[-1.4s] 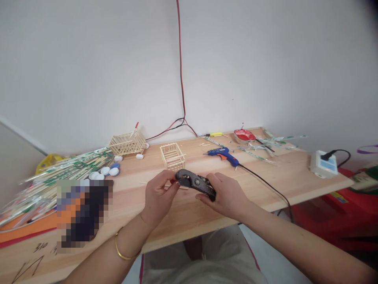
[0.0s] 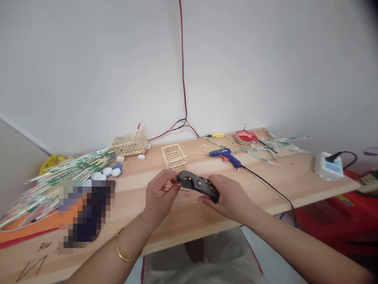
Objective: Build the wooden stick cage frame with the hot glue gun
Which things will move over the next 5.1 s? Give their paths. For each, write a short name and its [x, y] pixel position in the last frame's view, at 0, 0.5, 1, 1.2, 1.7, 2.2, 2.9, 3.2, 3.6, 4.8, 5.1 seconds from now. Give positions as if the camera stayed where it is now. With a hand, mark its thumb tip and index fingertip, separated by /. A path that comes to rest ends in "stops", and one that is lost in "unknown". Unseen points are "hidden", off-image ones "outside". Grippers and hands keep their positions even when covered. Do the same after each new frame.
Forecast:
black cutting pliers: [199, 184] [198, 185] [222, 176] [222, 176] [228, 190] stops
blue hot glue gun: [225, 155] [225, 155] [225, 155] [225, 155] [225, 155] [225, 155] [225, 155] [225, 155] [225, 155] [224, 152] [237, 144]
short wooden stick: [177, 183] [178, 181] [182, 175] [182, 175] [185, 178] [185, 185] [170, 172] [163, 166] [162, 164] [156, 158] [158, 159]
short wooden stick: hidden hidden hidden hidden hidden [188, 184] [191, 159] [196, 167] [201, 176] [187, 184] [187, 184]
left hand: [179, 183]/[180, 182] [180, 182]/[180, 183] [184, 179]/[183, 178] [184, 180]/[183, 177] [187, 182]/[188, 176] [188, 182]/[190, 181] [176, 180]/[177, 180] [165, 170]/[168, 167] [184, 187]/[190, 182] [160, 160]/[158, 161] [161, 160]/[159, 161]
right hand: [201, 197]/[203, 182] [200, 196]/[204, 186] [223, 188]/[230, 173] [221, 191]/[225, 167] [197, 181]/[189, 176] [192, 181]/[188, 183] [194, 160]/[191, 158] [199, 167]/[197, 168] [207, 178]/[203, 176] [230, 162]/[233, 162] [236, 158]/[233, 156]

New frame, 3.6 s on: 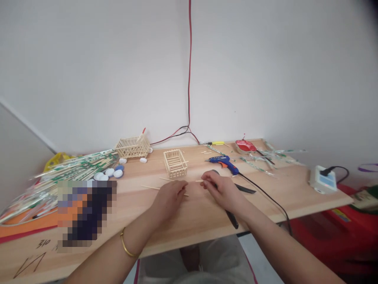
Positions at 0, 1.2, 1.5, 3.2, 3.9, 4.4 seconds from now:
blue hot glue gun: [224, 162] [223, 160] [236, 152] [212, 164] [217, 167] [218, 167]
short wooden stick: [164, 168] [159, 162] [160, 163] [165, 163] [188, 162] [176, 153]
short wooden stick: [200, 181] [187, 189] stops
left hand: [183, 191]/[189, 187] [162, 164]/[160, 164] [163, 164]/[161, 165] [166, 165]/[167, 165] [187, 162]/[190, 163] [176, 154]/[176, 154]
right hand: [206, 184]/[202, 181] [228, 170]/[231, 170] [234, 166]/[232, 164] [208, 173]/[207, 175] [213, 174]/[206, 170] [215, 174]/[208, 171]

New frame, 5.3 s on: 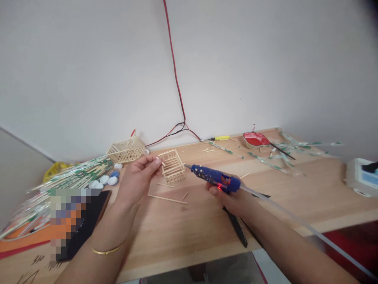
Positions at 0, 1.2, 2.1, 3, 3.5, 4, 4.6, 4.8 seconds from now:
blue hot glue gun: [217, 178] [217, 189] [216, 191] [218, 190] [210, 180] [220, 173] [231, 164] [232, 164]
short wooden stick: [161, 162] [176, 170] [175, 170] [175, 171] [171, 169] [183, 163] [185, 163] [186, 163]
left hand: [161, 161]/[161, 162] [175, 167]/[175, 172] [173, 167]/[173, 173] [175, 168]/[174, 175] [171, 167]/[171, 172] [182, 164]/[185, 163] [185, 164]/[186, 163] [186, 165]/[187, 164]
right hand: [209, 188]/[210, 189] [205, 199]/[215, 201] [213, 207]/[209, 198] [207, 202]/[218, 201] [205, 189]/[211, 191] unknown

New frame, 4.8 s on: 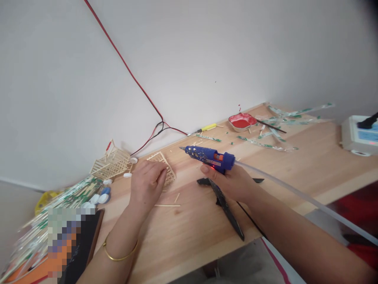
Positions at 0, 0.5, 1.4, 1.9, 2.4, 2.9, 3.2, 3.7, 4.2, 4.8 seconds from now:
blue hot glue gun: [210, 158] [209, 159] [211, 162] [218, 159] stops
right hand: [201, 167]/[207, 176] [201, 167]/[206, 177] [211, 175]/[217, 162] [168, 172]/[166, 166] [173, 171]/[171, 175] stops

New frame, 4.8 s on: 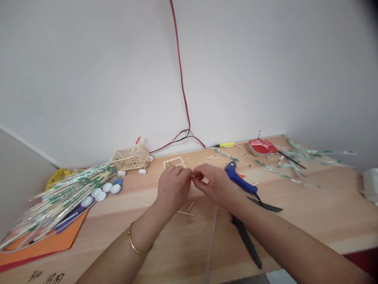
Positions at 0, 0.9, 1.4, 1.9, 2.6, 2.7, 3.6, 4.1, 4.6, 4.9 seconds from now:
left hand: [188, 177]/[190, 177] [187, 176]/[189, 161] [188, 177]/[188, 159] [186, 176]/[187, 160] [186, 177]/[187, 162] [187, 178]/[188, 162] [187, 177]/[190, 175] [187, 178]/[190, 177] [187, 176]/[187, 162] [187, 177]/[187, 163]

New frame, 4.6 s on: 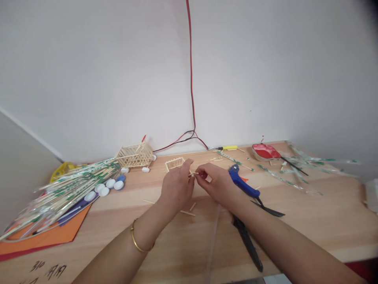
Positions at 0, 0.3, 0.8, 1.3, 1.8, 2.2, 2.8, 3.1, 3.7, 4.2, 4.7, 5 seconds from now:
left hand: [191, 176]/[192, 162] [191, 177]/[192, 163] [192, 178]/[192, 165] [192, 178]/[192, 166] [164, 166]/[159, 174] [163, 157]/[154, 174] [155, 157]/[147, 176] [175, 182]/[161, 191] [178, 185]/[171, 192] [185, 172]/[167, 186] [192, 182]/[183, 186] [202, 198]/[199, 200]

